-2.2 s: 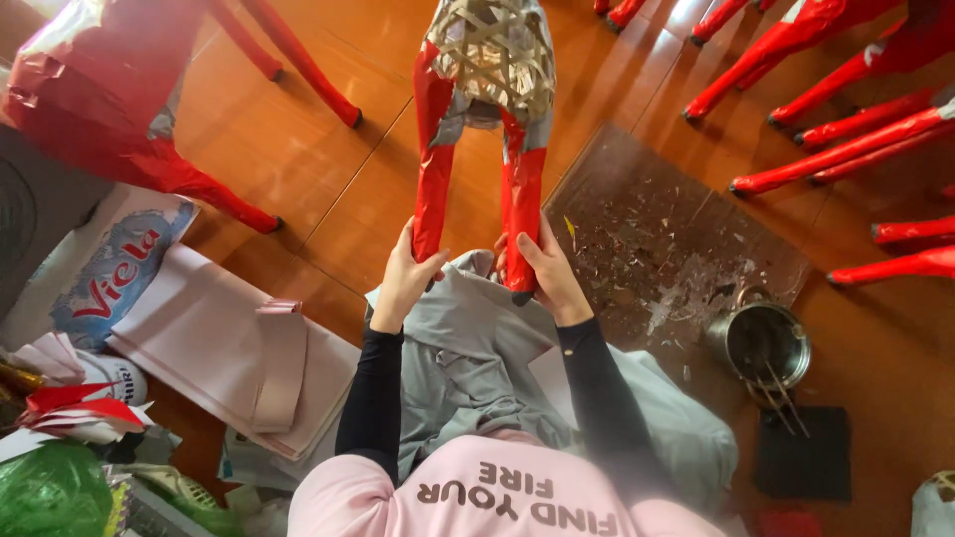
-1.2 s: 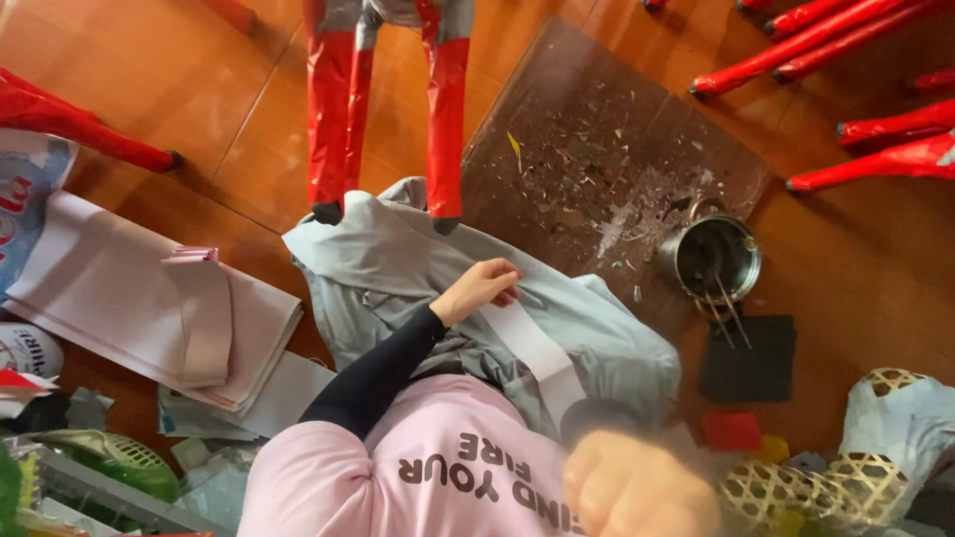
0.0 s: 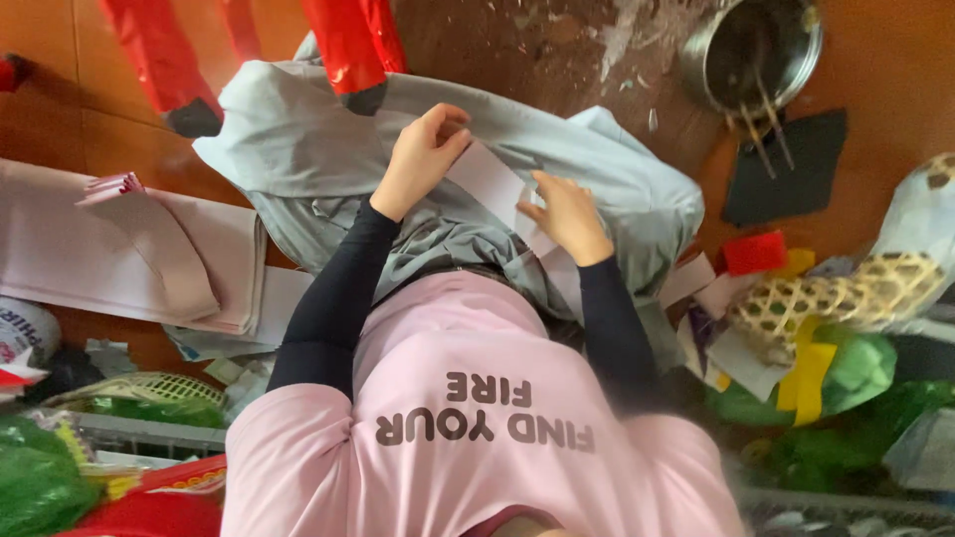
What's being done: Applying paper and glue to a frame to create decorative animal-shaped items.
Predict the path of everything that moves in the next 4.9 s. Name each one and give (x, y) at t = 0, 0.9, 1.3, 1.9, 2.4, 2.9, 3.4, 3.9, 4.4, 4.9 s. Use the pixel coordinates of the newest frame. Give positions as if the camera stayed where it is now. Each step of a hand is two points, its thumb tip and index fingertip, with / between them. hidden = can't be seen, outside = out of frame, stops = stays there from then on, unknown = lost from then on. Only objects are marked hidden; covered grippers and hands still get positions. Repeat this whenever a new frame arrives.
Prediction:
red and white serrated paper strip: (504, 191) (498, 176) (497, 152) (514, 163) (555, 216) (814, 100) outside (519, 37) (545, 18) outside
red and white serrated paper strip: hidden hidden hidden hidden hidden (558, 120) outside outside outside outside
thin glue brush: (754, 137) (754, 137) (754, 137) (754, 137) (754, 137) (754, 137) (754, 137) (797, 73) (742, 80) (729, 57)
left hand: (462, 134)/(462, 122) (349, 83)/(345, 47) (490, 186)/(518, 145) (516, 205)/(509, 195) (523, 208)/(513, 201) (558, 124)/(563, 114) (535, 77)/(529, 13) (465, 63)/(471, 45) (480, 68)/(477, 74) (471, 63)/(460, 48)
right hand: (527, 197)/(531, 175) (530, 233)/(524, 219) (518, 214)/(519, 216) (523, 196)/(521, 202) (526, 192)/(525, 202) (635, 98)/(644, 89) outside (758, 79)/(762, 79) (718, 93)/(716, 95) (692, 87)/(674, 91)

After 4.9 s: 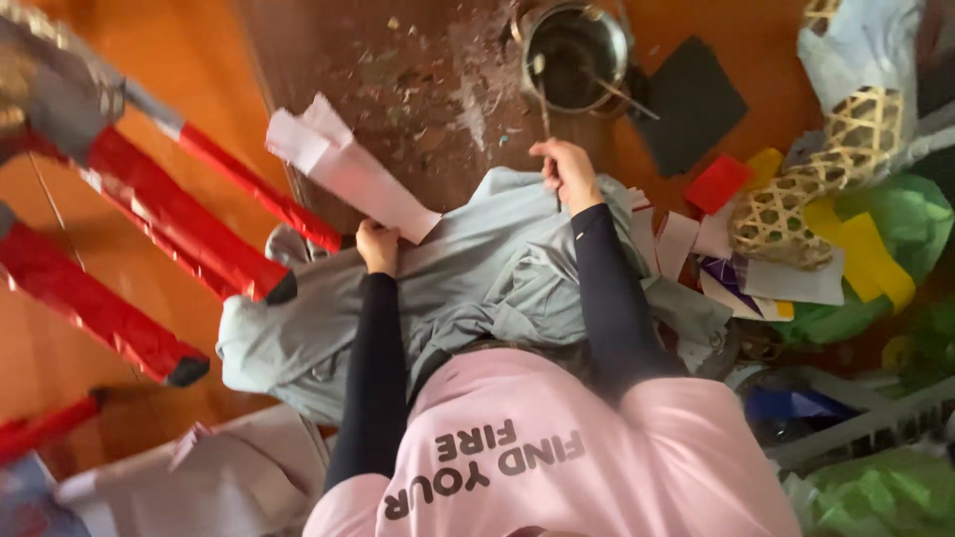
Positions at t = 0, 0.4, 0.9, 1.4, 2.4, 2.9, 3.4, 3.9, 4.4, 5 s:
red paper and bamboo horse frame: (60, 172) (60, 172) (60, 172) (60, 172) (60, 172) (60, 172) (60, 172) (60, 172) (58, 234) (74, 238)
red and white serrated paper strip: (363, 176) (375, 186) (375, 189) (373, 194) (383, 199) (411, 242) (418, 239) (443, 231) (428, 220) (227, 198)
thin glue brush: (543, 112) (437, 153) (303, 146) (381, 226) (448, 250) (384, 179) (504, 98) (579, 165) stops
left hand: (393, 225)/(379, 222) (394, 231)/(388, 223) (413, 243)/(415, 234) (414, 242)/(416, 232) (398, 240)/(416, 231) (424, 289)/(445, 280) (423, 284)/(445, 275) (439, 237)/(441, 222) (236, 327)/(278, 286) (250, 365)/(298, 319)
right hand: (546, 139)/(536, 149) (482, 173)/(472, 171) (348, 150)/(336, 144) (435, 242)/(409, 231) (493, 269)/(474, 252) (419, 193)/(404, 180) (512, 143)/(505, 126) (514, 227)/(478, 220) (449, 223)/(438, 201) (242, 189)/(215, 169)

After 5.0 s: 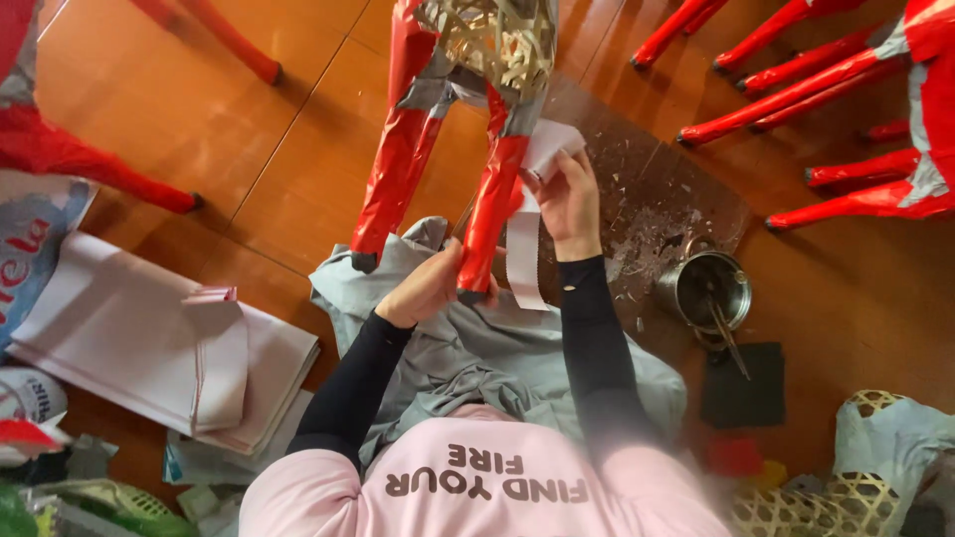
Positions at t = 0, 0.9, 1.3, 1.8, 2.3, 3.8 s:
red paper and bamboo horse frame: (470, 90) (491, 77) (491, 71) (485, 71) (475, 69) (452, 71)
red and white serrated paper strip: (546, 149) (510, 107) (499, 105) (490, 108) (482, 109) (514, 77)
left hand: (458, 242)/(499, 248) (497, 119)/(519, 134) (485, 120)/(498, 142) (463, 118)/(488, 131) (448, 116)/(466, 95) (510, 135)/(484, 46)
right hand: (563, 153)/(560, 131) (533, 91)/(525, 100) (519, 85)/(518, 96) (514, 116)/(510, 110) (483, 159)/(493, 101) (545, 70)/(541, 66)

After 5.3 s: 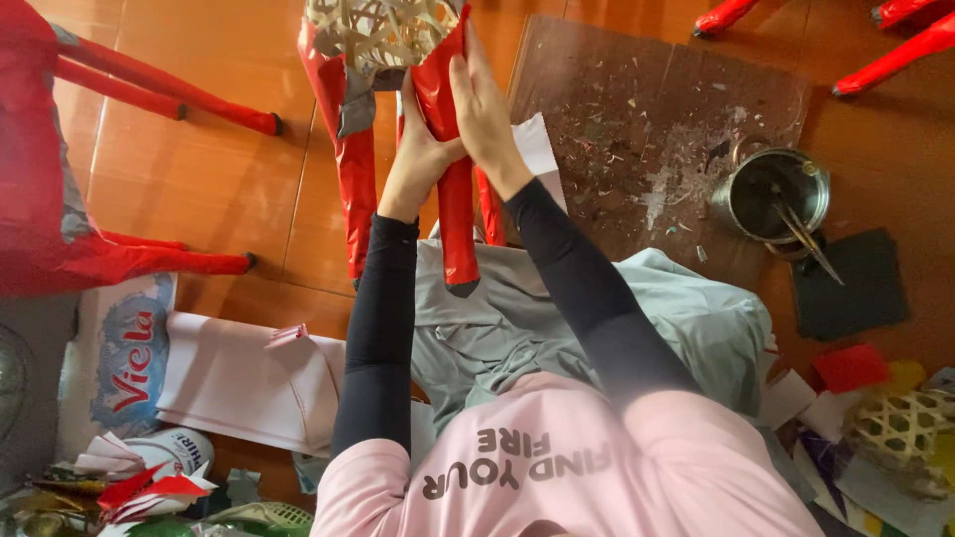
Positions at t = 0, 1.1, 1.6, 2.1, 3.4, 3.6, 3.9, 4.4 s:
red paper and bamboo horse frame: (395, 82) (395, 87) (407, 144) (420, 121) stops
red and white serrated paper strip: (439, 82) (435, 69) hidden hidden hidden hidden (458, 64) (458, 64)
red and white serrated paper strip: (540, 161) hidden (530, 191) (515, 193) (523, 207) (521, 208) (522, 214) (526, 214)
thin glue brush: (801, 236) (801, 236) (801, 236) (801, 236) (801, 236) (801, 236) (801, 236) (774, 213)
left hand: (475, 135)/(407, 68) (499, 231)/(451, 175) (455, 246)/(485, 242) (522, 253)/(538, 261) (533, 255)/(542, 264) (535, 257)/(543, 268) (528, 258)/(536, 265) (523, 269)/(532, 265)
right hand: (458, 61)/(473, 21) (433, 72)/(466, 5) (552, 260)/(556, 236) (526, 276)/(522, 264) (557, 288)/(547, 246) (559, 275)/(556, 240) (647, 231)/(652, 219) (804, 232)/(810, 217)

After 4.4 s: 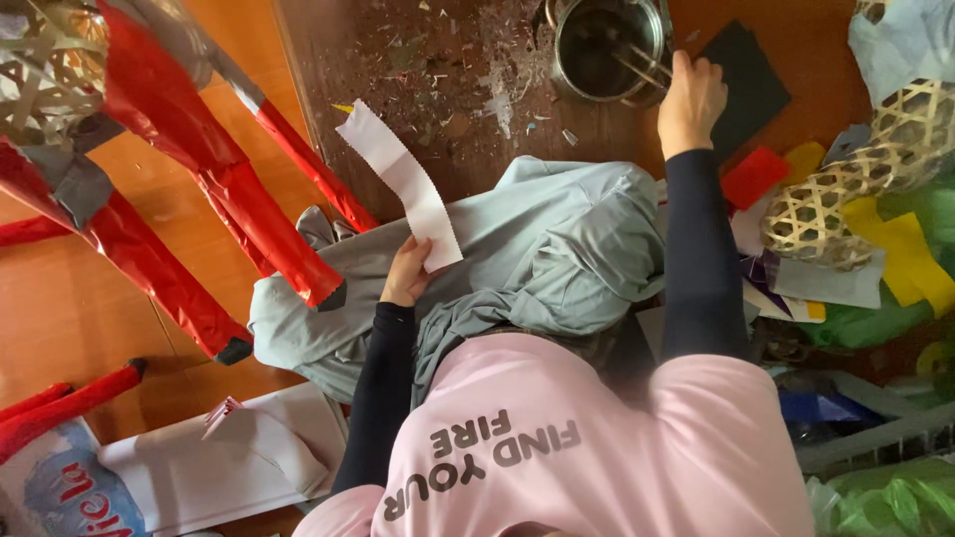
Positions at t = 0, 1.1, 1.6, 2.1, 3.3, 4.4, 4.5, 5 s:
red and white serrated paper strip: (403, 179) (410, 187) (406, 186) (407, 188) (382, 170) (298, 276) (256, 302) (283, 379)
thin glue brush: (645, 72) (419, 159) (368, 143) (421, 221) (462, 235) (644, 91) stops
left hand: (428, 237)/(436, 227) (435, 239)/(446, 231) (433, 244)/(446, 236) (437, 242)/(448, 234) (381, 186)/(398, 172) (195, 311)/(212, 221) (165, 332)/(159, 259) (244, 381)/(233, 371)
right hand: (681, 78)/(682, 59) (470, 170)/(458, 157) (420, 157)/(406, 146) (482, 240)/(456, 227) (514, 264)/(502, 252) (428, 311)/(425, 298) (431, 342)/(424, 331) (299, 368)/(298, 370)

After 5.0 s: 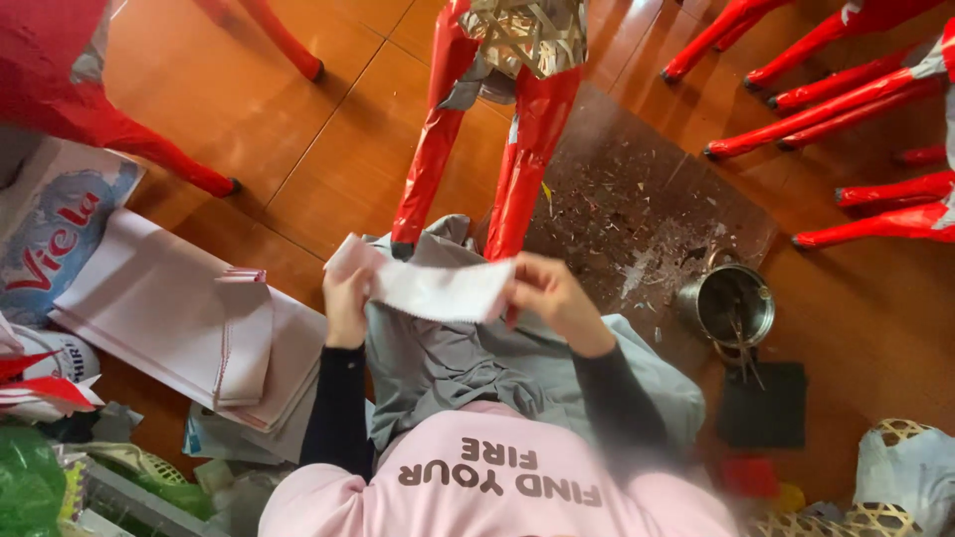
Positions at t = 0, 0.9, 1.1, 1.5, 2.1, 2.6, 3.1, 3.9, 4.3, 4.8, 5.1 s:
red paper and bamboo horse frame: (500, 87) (500, 87) (500, 87) (500, 87) (500, 87) (563, 55) (553, 67) (535, 72) (533, 80) (556, 94) (535, 98)
red and white serrated paper strip: (430, 286) (552, 97) (575, 89) (581, 82) (577, 91) (542, 9) (507, 20) (491, 52) (494, 57) (531, 66) (531, 66)
left hand: (365, 264)/(369, 251) (425, 85)/(421, 87) (482, 86)/(476, 97) (529, 110)/(524, 89) (514, 98)/(517, 84) (504, 32)/(504, 17) (466, 18)/(472, 30) (441, 20)/(440, 8) (447, 22)/outside (454, 196)/(459, 171) (460, 226)/(453, 179)
right hand: (503, 286)/(494, 288) (669, 84)/(665, 80) (656, 82)/(650, 72) (621, 84)/(615, 86) (630, 95)/(623, 96) outside/(550, 8) (529, 77)/(558, 20) (508, 81)/(530, 30) (503, 79)/(518, 32) (578, 234)/(616, 198) (522, 270)/(538, 219)

